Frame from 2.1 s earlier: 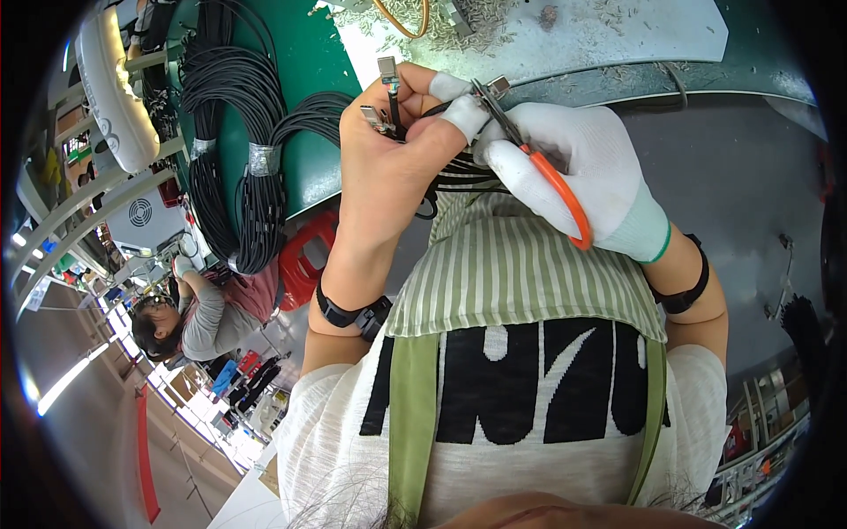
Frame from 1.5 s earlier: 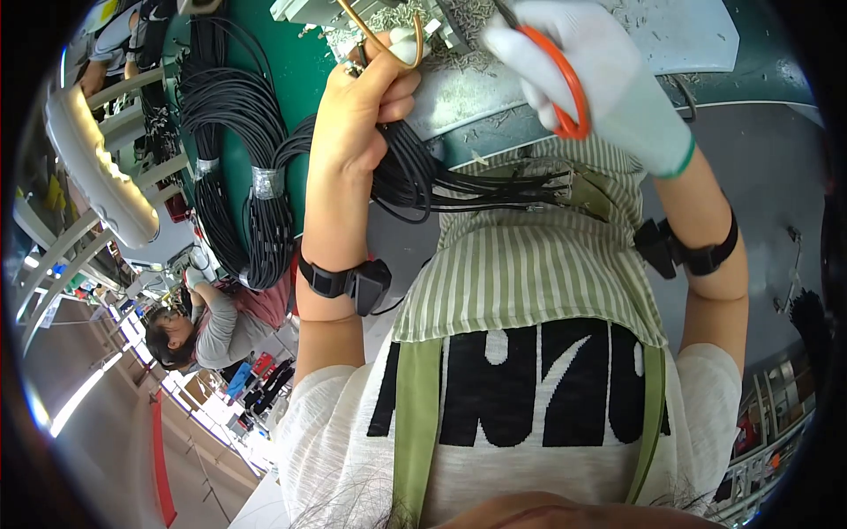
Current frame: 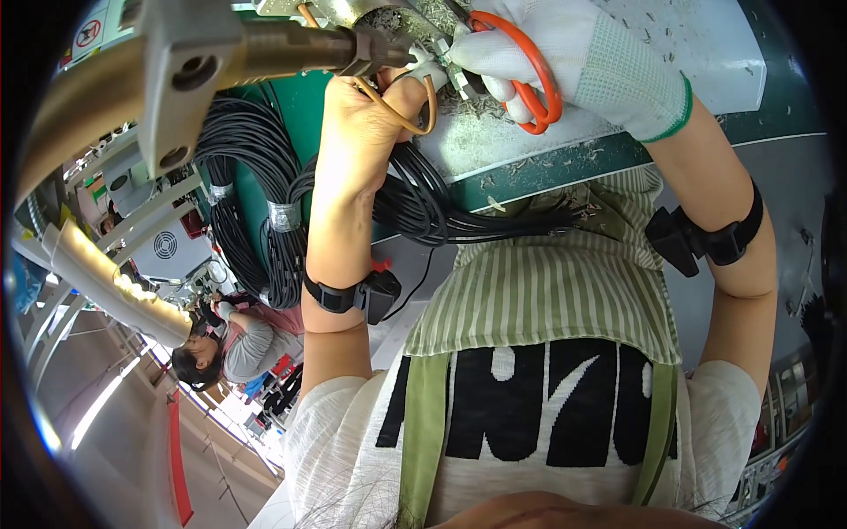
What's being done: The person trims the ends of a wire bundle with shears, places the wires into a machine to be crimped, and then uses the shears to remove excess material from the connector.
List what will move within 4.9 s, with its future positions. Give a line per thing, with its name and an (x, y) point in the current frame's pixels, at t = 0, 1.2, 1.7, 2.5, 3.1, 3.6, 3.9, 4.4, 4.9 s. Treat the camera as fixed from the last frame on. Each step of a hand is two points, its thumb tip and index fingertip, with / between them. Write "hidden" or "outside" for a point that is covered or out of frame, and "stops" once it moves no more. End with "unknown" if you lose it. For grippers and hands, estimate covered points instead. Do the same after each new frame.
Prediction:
orange-handled shears: (500, 40) (489, 38) (488, 34) (593, 317) (574, 321) (498, 345) (519, 329) (658, 361) (647, 384)
bunch of black cables with metal connectors: (390, 126) (381, 122) (384, 131) (470, 346) (459, 339) (448, 321) (469, 342) (528, 357) (545, 400)
left hand: (420, 78)/(420, 80) (423, 81)/(415, 82) (425, 78)/(420, 78) (523, 333)/(521, 292) (452, 294)/(505, 295) (413, 263)/(480, 249) (439, 298)/(520, 271) (590, 359)/(599, 331) (542, 346)/(584, 362)
right hand: (457, 53)/(475, 83) (448, 52)/(467, 75) (449, 52)/(467, 79) (544, 330)/(560, 317) (546, 315)/(563, 284) (483, 341)/(471, 300) (494, 344)/(492, 305) (645, 360)/(621, 355) (621, 392)/(609, 386)

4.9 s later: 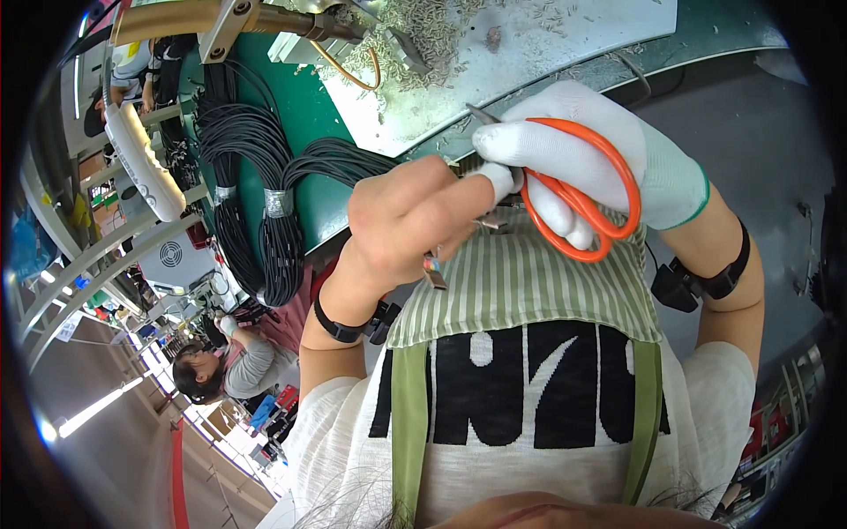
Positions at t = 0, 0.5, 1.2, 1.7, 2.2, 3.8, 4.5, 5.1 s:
orange-handled shears: (545, 161) (446, 168) (467, 179) (480, 134) (406, 7) (404, 2) outside (403, 1)
bunch of black cables with metal connectors: (457, 218) (346, 183) (374, 176) (363, 160) (347, 78) stops
left hand: (462, 197)/(483, 170) (387, 161)/(375, 134) (418, 151)/(400, 133) (386, 125)/(382, 124) (370, 46)/(365, 47) (372, 49)/(368, 43) (372, 41)/(374, 41) (368, 41)/(369, 44)
right hand: (500, 146)/(515, 187) (432, 156)/(424, 125) (451, 166)/(460, 151) (445, 130)/(459, 138) (376, 15)/(401, 31) (374, 13)/(394, 27) (376, 4)/(393, 17) (374, 11)/(391, 26)

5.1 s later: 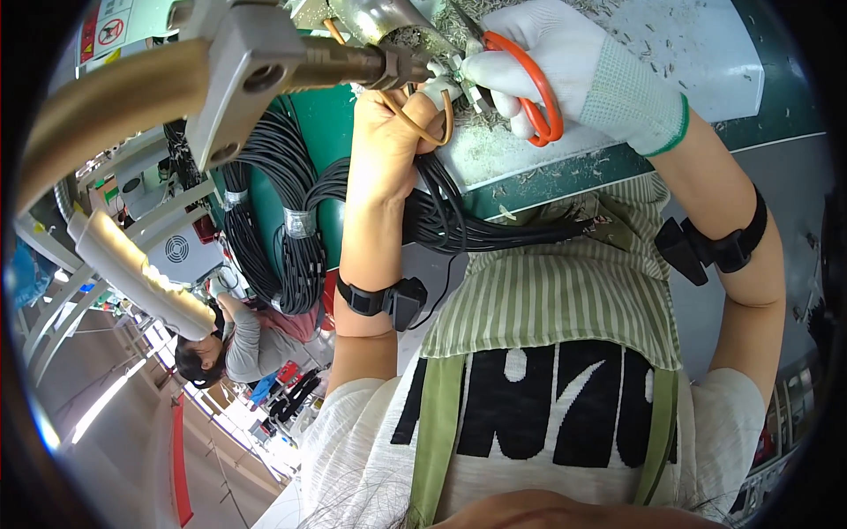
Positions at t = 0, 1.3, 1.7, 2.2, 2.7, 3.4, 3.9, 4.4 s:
orange-handled shears: (508, 56) (583, 374) (613, 381) (593, 376) (549, 341) (529, 446) (495, 354) (583, 221)
bunch of black cables with metal connectors: (417, 145) (488, 363) (519, 377) (509, 373) (443, 335) (453, 424) (401, 323) (408, 253)
left hand: (438, 91)/(440, 96) (499, 375)/(520, 337) (537, 381)/(560, 347) (531, 370)/(529, 354) (492, 321)/(475, 314) (485, 445)/(464, 432) (442, 320)/(431, 314) (425, 191)/(430, 188)
right hand: (464, 63)/(484, 89) (552, 362)/(564, 348) (587, 383)/(596, 368) (559, 385)/(569, 367) (562, 318)/(560, 307) (517, 439)/(517, 423) (468, 357)/(478, 357) (537, 222)/(543, 223)

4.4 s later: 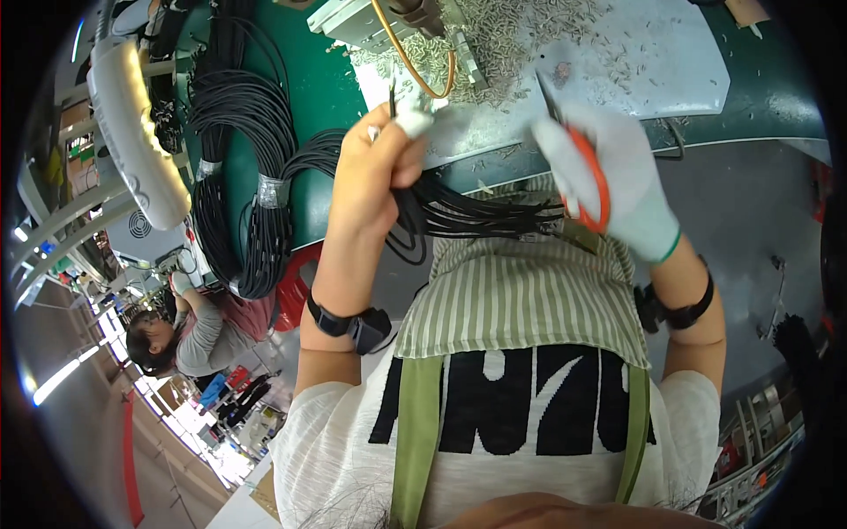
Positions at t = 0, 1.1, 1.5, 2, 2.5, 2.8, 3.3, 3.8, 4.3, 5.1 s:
orange-handled shears: (576, 140) (505, 6) (510, 2) (569, 49) (449, 234) (501, 253) (698, 253) (572, 220) (540, 223) (544, 198)
bunch of black cables with metal connectors: (397, 179) (417, 70) (422, 65) (388, 110) (425, 211) (462, 253) (589, 247) (448, 199) (436, 204) (430, 163)
left hand: (424, 117)/(428, 115) (449, 40)/(445, 41) (452, 34)/(446, 37) (378, 59)/(392, 75) (404, 150)/(452, 150) (434, 177)/(494, 180) (611, 272)/(625, 216) (504, 195)/(486, 164) (487, 189)/(473, 165) (461, 153)/(456, 139)
right hand: (535, 133)/(536, 148) (476, 7)/(489, 29) (480, 6)/(493, 28) (547, 32)/(550, 59) (455, 225)/(450, 190) (493, 248)/(504, 210) (682, 251)/(670, 270) (554, 188)/(568, 161) (521, 213)/(531, 199) (519, 188)/(528, 190)

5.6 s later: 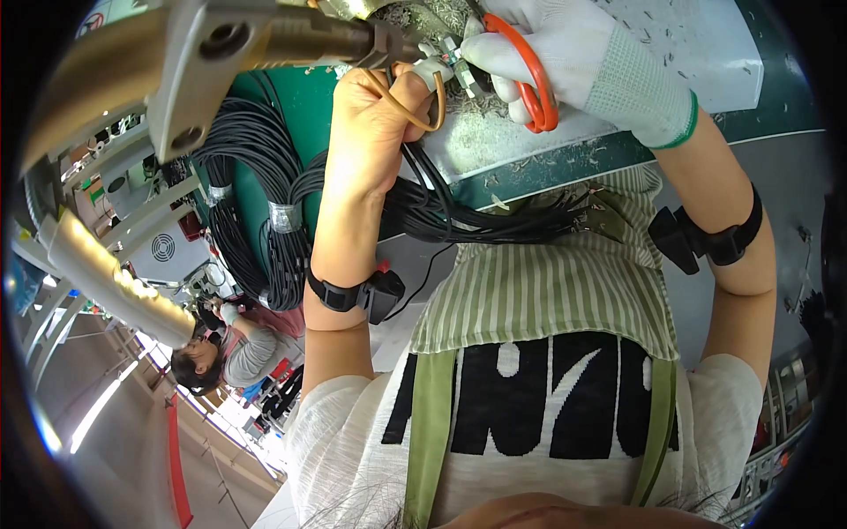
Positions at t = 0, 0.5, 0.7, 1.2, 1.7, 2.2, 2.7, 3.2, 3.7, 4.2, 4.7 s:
orange-handled shears: (508, 40) (494, 30) (497, 27) (499, 20) (517, 35) (466, 325) (594, 381) (712, 323) (594, 281) (549, 283) (585, 307)
bunch of black cables with metal connectors: (400, 132) (406, 122) (406, 119) (414, 117) (405, 129) (441, 305) (494, 375) (621, 342) (478, 289) (453, 283) (494, 305)
left hand: (426, 76)/(424, 80) (431, 73)/(421, 83) (432, 72)/(423, 81) (428, 67)/(418, 68) (386, 72)/(409, 77) (398, 233)/(444, 197) (480, 335)/(534, 336) (641, 340)/(662, 311) (525, 289)/(516, 256) (505, 270)/(489, 247) (535, 296)/(512, 248)
right hand: (468, 45)/(486, 64) (458, 47)/(479, 65) (458, 43)/(482, 67) (462, 36)/(494, 60) (477, 54)/(498, 75) (476, 309)/(470, 285) (556, 379)/(558, 359) (693, 338)/(672, 329) (578, 272)/(577, 247) (554, 268)/(548, 238) (570, 306)/(579, 276)

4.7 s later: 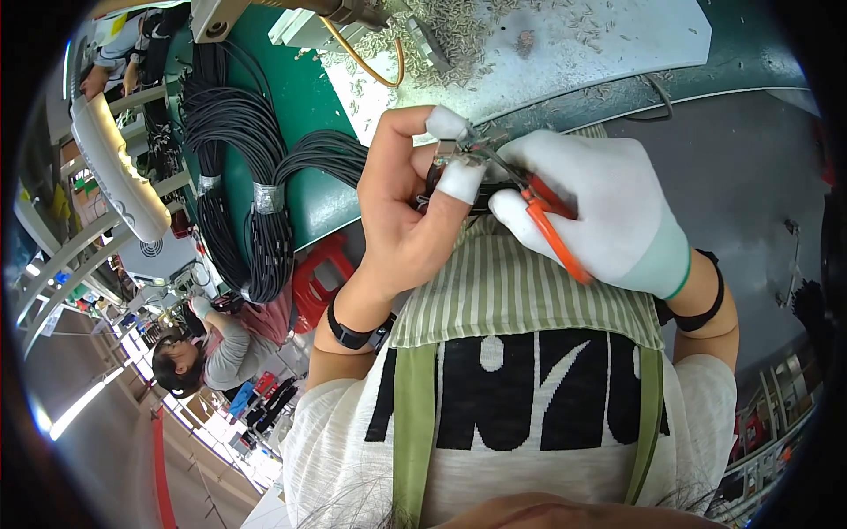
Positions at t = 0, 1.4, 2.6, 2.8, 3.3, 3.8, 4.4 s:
orange-handled shears: (532, 198) (530, 206) (512, 188) (497, 176) (459, 11) (446, 2) outside
bunch of black cables with metal connectors: (434, 185) (420, 209) (421, 180) (410, 159) (376, 89) (367, 62) (375, 52)
left hand: (472, 173)/(445, 129) (464, 231)/(466, 205) (459, 158)/(446, 144) (442, 147)/(443, 125) (388, 47)/(391, 35) (397, 36)/(383, 29) (405, 39)/(382, 28)
right hand: (515, 195)/(521, 169) (485, 209)/(496, 198) (489, 190)/(511, 189) (464, 178)/(487, 206) (418, 13)/(443, 25) (409, 4)/(426, 21) (411, 4)/(427, 18)

